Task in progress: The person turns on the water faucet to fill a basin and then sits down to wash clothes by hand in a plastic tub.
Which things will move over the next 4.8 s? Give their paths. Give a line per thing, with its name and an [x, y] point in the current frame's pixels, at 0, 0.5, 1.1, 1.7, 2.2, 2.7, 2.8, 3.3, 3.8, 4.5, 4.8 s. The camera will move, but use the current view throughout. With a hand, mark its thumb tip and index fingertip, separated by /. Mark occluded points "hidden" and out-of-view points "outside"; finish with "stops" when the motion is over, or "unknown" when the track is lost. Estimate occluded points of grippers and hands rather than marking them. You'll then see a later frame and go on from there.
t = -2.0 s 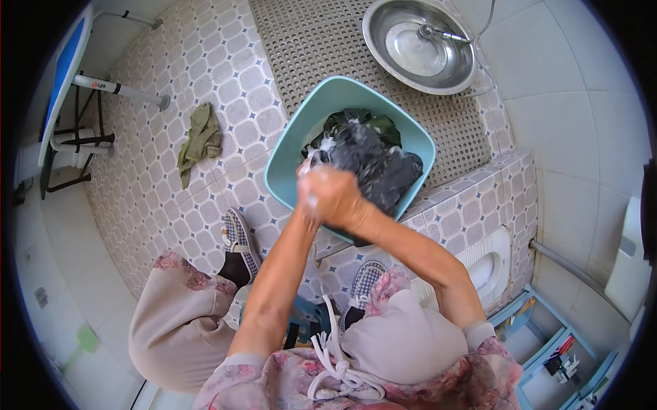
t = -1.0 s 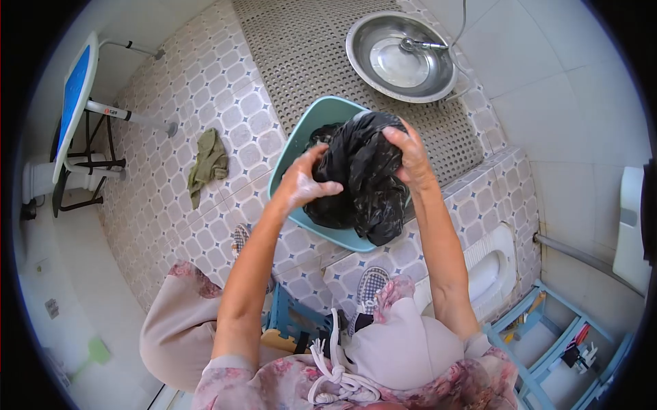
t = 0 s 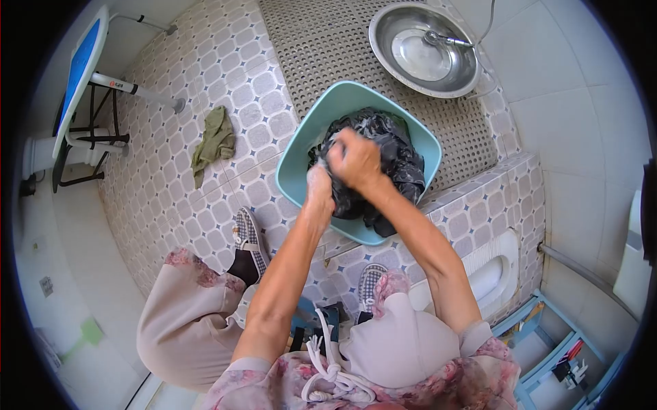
black garment: [378, 174] [348, 178] [358, 180] [359, 176] [375, 174] [364, 164] [371, 173] [384, 177] [385, 181] [378, 180] [375, 170]
left hand: [328, 156]/[339, 152] [293, 156]/[313, 152] [291, 152]/[300, 142] [312, 168]/[313, 145] [351, 185]/[342, 153] [327, 145]/[336, 136] [323, 158]/[337, 149] [329, 166]/[345, 161] [314, 170]/[320, 171] [329, 166]/[335, 176] [321, 144]/[325, 159]
right hand: [333, 149]/[336, 146] [368, 143]/[357, 131] [402, 186]/[378, 165] [392, 180]/[393, 134] [395, 138]/[389, 121] [361, 158]/[365, 133] [319, 191]/[324, 175] [323, 177]/[329, 178] [315, 217]/[318, 210] [332, 163]/[340, 163] [337, 208]/[344, 184]

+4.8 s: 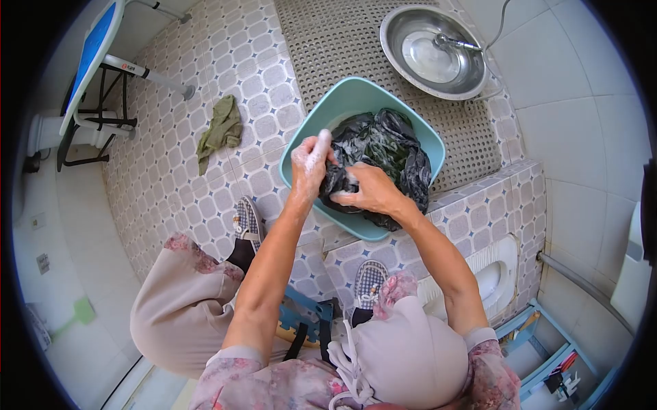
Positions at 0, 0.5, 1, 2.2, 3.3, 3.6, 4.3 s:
black garment: [378, 164] [398, 164] [382, 174] [366, 172] [386, 176] [393, 175] [372, 180]
left hand: [326, 135]/[329, 150] [360, 159]/[351, 150] [329, 146]/[343, 140] [309, 112]/[314, 126] [330, 146]/[331, 141] [339, 148]/[343, 153] [324, 138]/[329, 124]
right hand: [338, 199]/[347, 177] [437, 135]/[432, 111] [338, 145]/[343, 148] [341, 169]/[343, 134] [316, 175]/[322, 169] [327, 158]/[332, 155] [366, 152]/[371, 142]

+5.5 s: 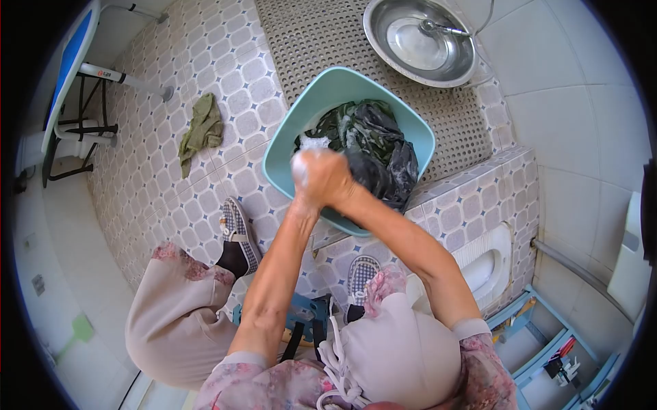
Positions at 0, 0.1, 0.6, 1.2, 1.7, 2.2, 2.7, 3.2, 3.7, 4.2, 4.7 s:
black garment: [375, 169] [370, 173] [356, 172] [332, 148] [340, 173] [342, 165] [377, 162] [370, 167] [357, 171] [371, 156] [374, 164]
left hand: [312, 151]/[324, 148] [316, 149]/[327, 148] [344, 136]/[345, 125] [264, 164]/[276, 138] [291, 219]/[308, 172] [281, 114]/[295, 117] [314, 135]/[319, 138] [302, 142]/[309, 145] [312, 107]/[315, 112] [332, 171]/[323, 153] [302, 124]/[313, 124]
right hand: [302, 165]/[305, 160] [317, 137]/[323, 137] [349, 155]/[359, 154] [369, 117]/[376, 114] [356, 161]/[333, 133] [339, 161]/[321, 134] [310, 152]/[320, 151] [298, 176]/[306, 171] [323, 155]/[332, 130] [400, 99]/[393, 90] [288, 175]/[299, 159]

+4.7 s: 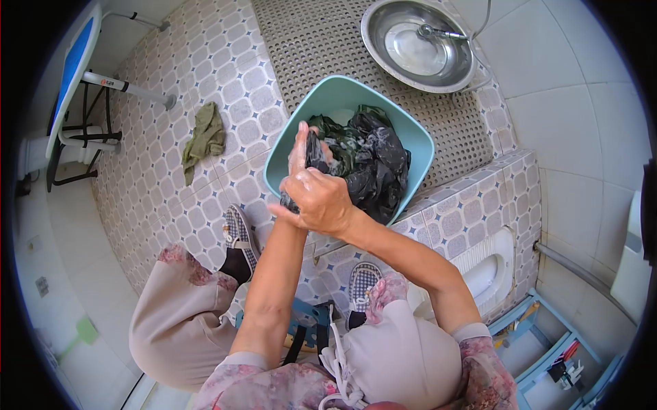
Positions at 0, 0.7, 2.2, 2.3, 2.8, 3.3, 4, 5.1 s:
black garment: [372, 172] [363, 178] [368, 157] [368, 157] [354, 153] [361, 177] [357, 175] [357, 182]
left hand: [300, 133]/[311, 132] [323, 148]/[336, 148] [335, 168]/[318, 130] [330, 167]/[315, 137] [291, 131]/[304, 120] [315, 135]/[330, 137] [304, 148]/[309, 147] [361, 144]/[356, 146]
right hand: [287, 184]/[297, 168] [326, 121]/[331, 126] [400, 122]/[397, 104] [405, 123]/[398, 107] [403, 119]/[398, 102] [323, 115]/[335, 117] [320, 152]/[327, 145] [375, 182]/[353, 147]

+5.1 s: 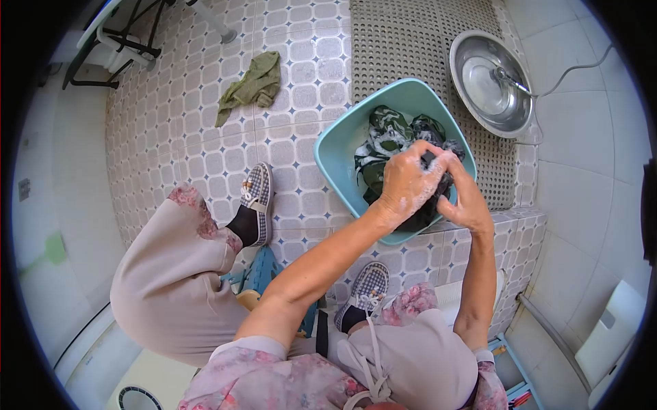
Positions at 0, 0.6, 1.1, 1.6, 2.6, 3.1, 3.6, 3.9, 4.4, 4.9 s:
black garment: [426, 190] [462, 183] [445, 166] [449, 172] [458, 184] [433, 202] [404, 175] [416, 178] [431, 151] [450, 143]
dark green garment: [388, 138] [388, 138] [388, 138] [388, 138] [388, 138] [388, 138] [397, 125] [413, 119] [450, 162] [411, 169]
left hand: [445, 158]/[434, 157] [408, 171]/[409, 138] [369, 126]/[375, 123] [373, 119]/[375, 114] [381, 148]/[393, 151] [393, 160]/[373, 125] [367, 147]/[368, 139] [394, 141]/[387, 131] [408, 195]/[427, 170] [396, 181]/[419, 125]
right hand: [441, 196]/[434, 157] [448, 157]/[455, 153] [460, 144]/[461, 125] [459, 151]/[449, 138] [367, 147]/[375, 158] [422, 163]/[440, 140] [395, 162]/[414, 146] [409, 147]/[425, 142] [467, 146]/[460, 132] [398, 172]/[410, 161]

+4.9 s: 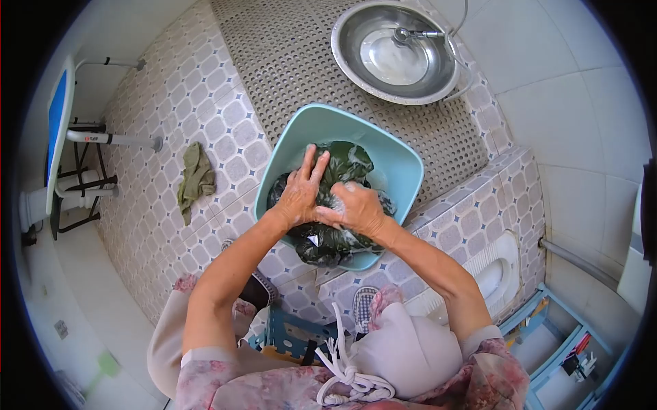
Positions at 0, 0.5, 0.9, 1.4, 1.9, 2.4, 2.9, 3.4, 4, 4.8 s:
black garment: [285, 200] [285, 200] [285, 200] [311, 199] [308, 181] [310, 182] [293, 180] [299, 175] [300, 177] [305, 182]
dark green garment: [337, 200] [340, 202] [347, 183] [352, 218] [343, 217] [345, 227] [342, 218] [366, 215] [351, 223] [360, 219]
left hand: [334, 214]/[324, 153] [335, 172]/[321, 152] [333, 198]/[345, 171] [323, 245]/[321, 216] [321, 174]/[320, 161] [327, 211]/[318, 188] [330, 171]/[320, 156] [322, 224]/[319, 210] [328, 202]/[318, 190] [334, 213]/[330, 204]
right hand: [329, 207]/[336, 190] [346, 155]/[352, 162] [377, 172]/[377, 173] [328, 229]/[335, 212] [336, 156]/[344, 157] [332, 192]/[337, 186] [330, 146]/[336, 147] [329, 211]/[335, 208] [336, 164]/[339, 167] [332, 141]/[344, 137]

